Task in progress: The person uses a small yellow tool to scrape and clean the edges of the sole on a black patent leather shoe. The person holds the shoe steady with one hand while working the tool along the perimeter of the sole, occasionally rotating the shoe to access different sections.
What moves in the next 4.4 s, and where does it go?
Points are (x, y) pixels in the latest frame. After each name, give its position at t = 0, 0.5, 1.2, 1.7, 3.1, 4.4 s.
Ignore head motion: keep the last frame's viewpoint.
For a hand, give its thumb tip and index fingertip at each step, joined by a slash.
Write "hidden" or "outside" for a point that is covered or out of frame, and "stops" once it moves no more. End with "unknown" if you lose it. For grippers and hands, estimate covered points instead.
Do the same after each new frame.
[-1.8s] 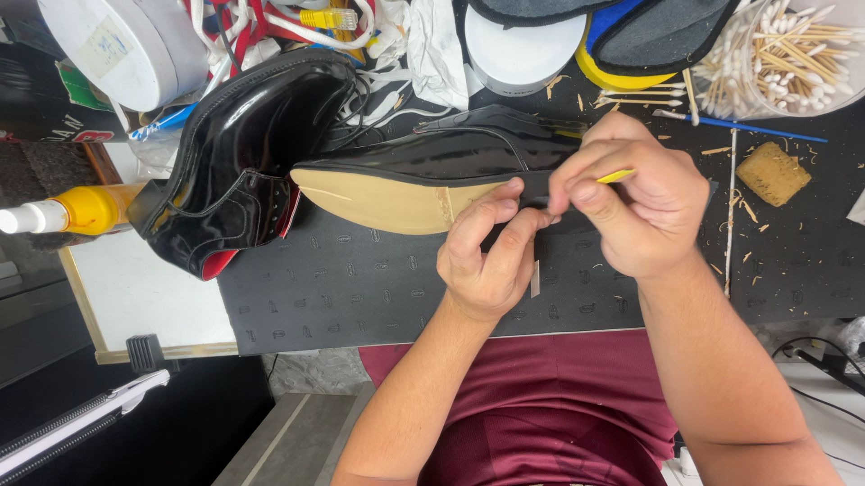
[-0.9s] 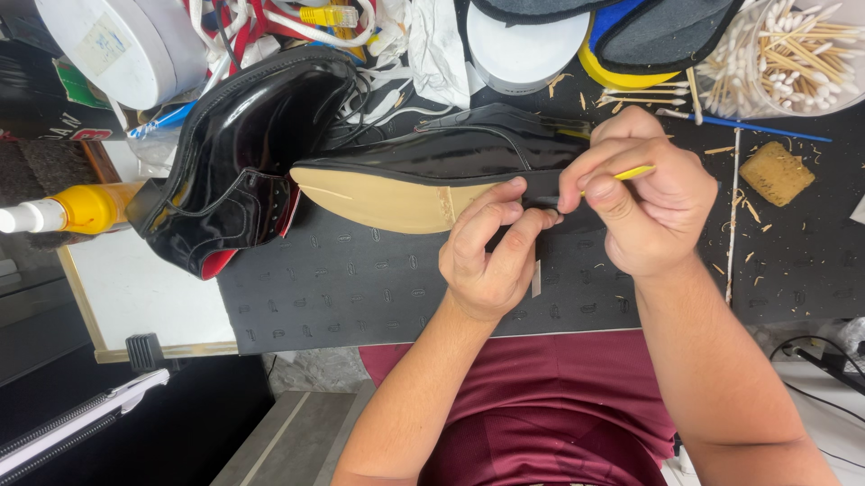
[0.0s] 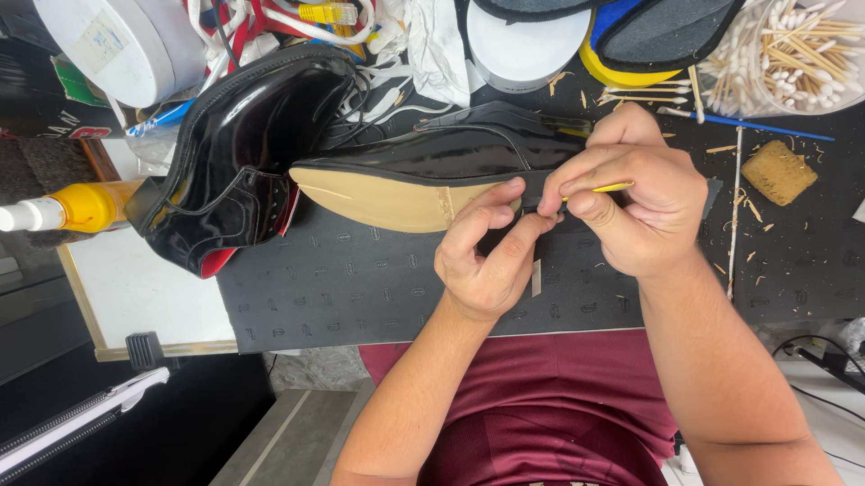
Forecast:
black patent leather shoe with tan sole: (449, 170) (450, 172) (461, 190) (469, 181) (467, 176) (510, 309)
small yellow craft knife: (597, 190) (671, 164) (654, 215) (660, 205) (677, 199) (571, 195)
left hand: (544, 212)/(539, 214) (546, 218)/(544, 213) (556, 258)/(552, 272) (561, 236)/(582, 238) (472, 227)/(439, 127) (510, 255)/(448, 156)
right hand: (565, 207)/(572, 197) (675, 172)/(663, 162) (623, 223)/(626, 234) (593, 229)/(640, 219) (606, 211)/(652, 203) (508, 228)/(556, 210)

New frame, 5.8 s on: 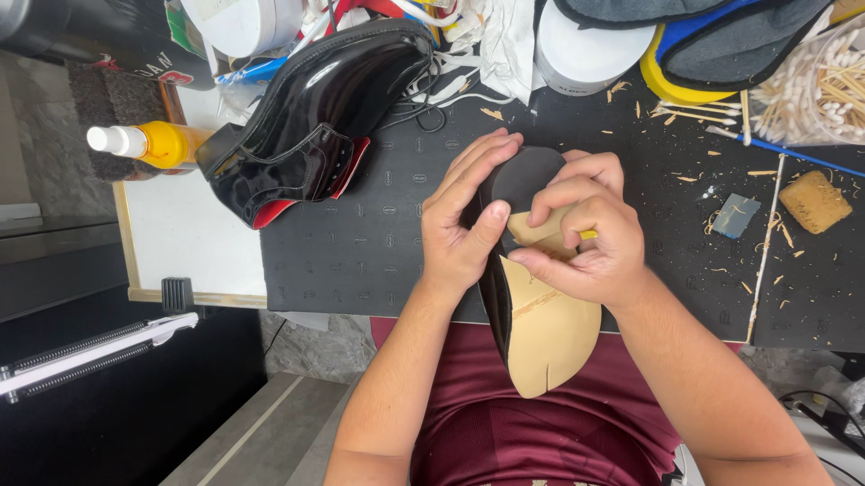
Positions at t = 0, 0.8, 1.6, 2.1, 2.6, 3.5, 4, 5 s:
black patent leather shoe with tan sole: (541, 281) (539, 279) (534, 272) (542, 277) (542, 280) (548, 276) (564, 279) (570, 280)
small yellow craft knife: (587, 235) (597, 248) (614, 173) (616, 224) (620, 218) (610, 200) (617, 198) (612, 237)
left hand: (510, 204)/(510, 153) (511, 243)/(507, 165) (512, 248)/(498, 160) (535, 261)/(507, 154) (539, 277)/(507, 157) (543, 254)/(510, 148) (550, 247)/(488, 160) (521, 256)/(520, 239)
right hand: (512, 255)/(574, 242) (524, 247)/(583, 253) (558, 189)/(592, 193) (540, 227)/(593, 229) (549, 221)/(593, 227) (552, 228)/(592, 214) (552, 212)/(601, 213) (584, 320)/(578, 236)

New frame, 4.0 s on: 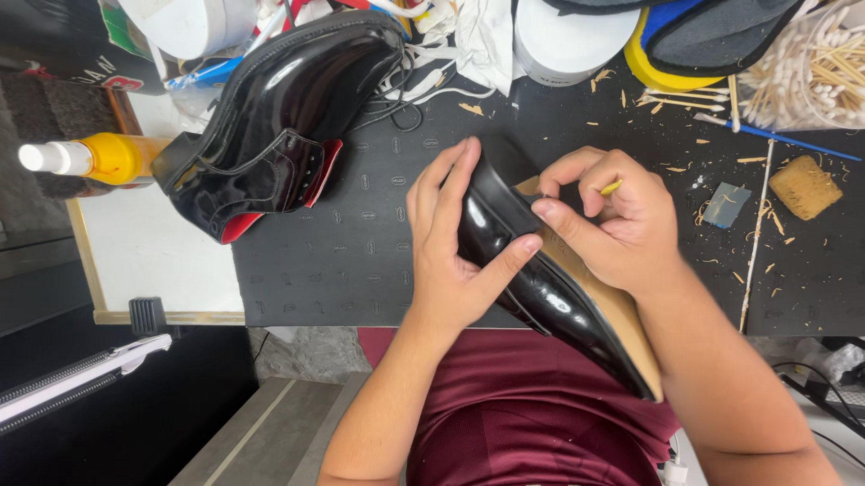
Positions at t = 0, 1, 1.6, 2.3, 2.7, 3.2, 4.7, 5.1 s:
black patent leather shoe with tan sole: (557, 277) (563, 276) (613, 204) (618, 211) (602, 215) (628, 183) stops
small yellow craft knife: (610, 189) (605, 228) (663, 146) (662, 176) (585, 184) (553, 214) (551, 205) (546, 203)
left hand: (541, 244)/(471, 154) (511, 255)/(509, 237) (551, 199)/(532, 187) (547, 181)/(531, 182) (544, 183)/(539, 184) stops
right hand: (541, 205)/(593, 206) (579, 315)/(569, 228) (642, 236)/(616, 151) (640, 184)/(624, 164) (605, 195)/(583, 167) (578, 231)/(578, 210) (569, 225)/(583, 209) (559, 220)/(580, 212)

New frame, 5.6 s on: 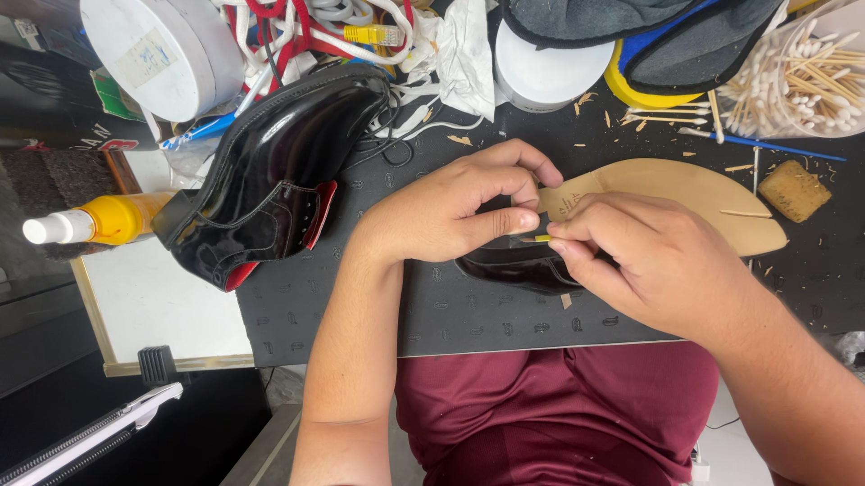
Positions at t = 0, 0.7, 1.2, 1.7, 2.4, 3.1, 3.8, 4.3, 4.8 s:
black patent leather shoe with tan sole: (611, 209) (607, 206) (607, 208) (608, 208) (608, 211) (598, 239) (604, 215) stops
small yellow craft knife: (542, 239) (530, 241) (537, 247) (530, 241) (553, 245) (546, 249) (538, 253) (531, 251) (562, 247)
left hand: (534, 228)/(524, 225) (532, 226)/(519, 226) (534, 226)/(519, 225) (533, 228)/(525, 226) (533, 228)/(519, 228) (554, 255)/(522, 240) (543, 231)/(527, 234) (545, 226)/(523, 230) (546, 223)/(518, 231)
right hand: (562, 256)/(573, 243) (564, 266)/(549, 248) (572, 262)/(556, 241) (554, 251)/(555, 248) (582, 256)/(577, 244) (608, 214)/(614, 204) (568, 265)/(551, 251) (562, 273)/(543, 253) (550, 266)/(543, 253)

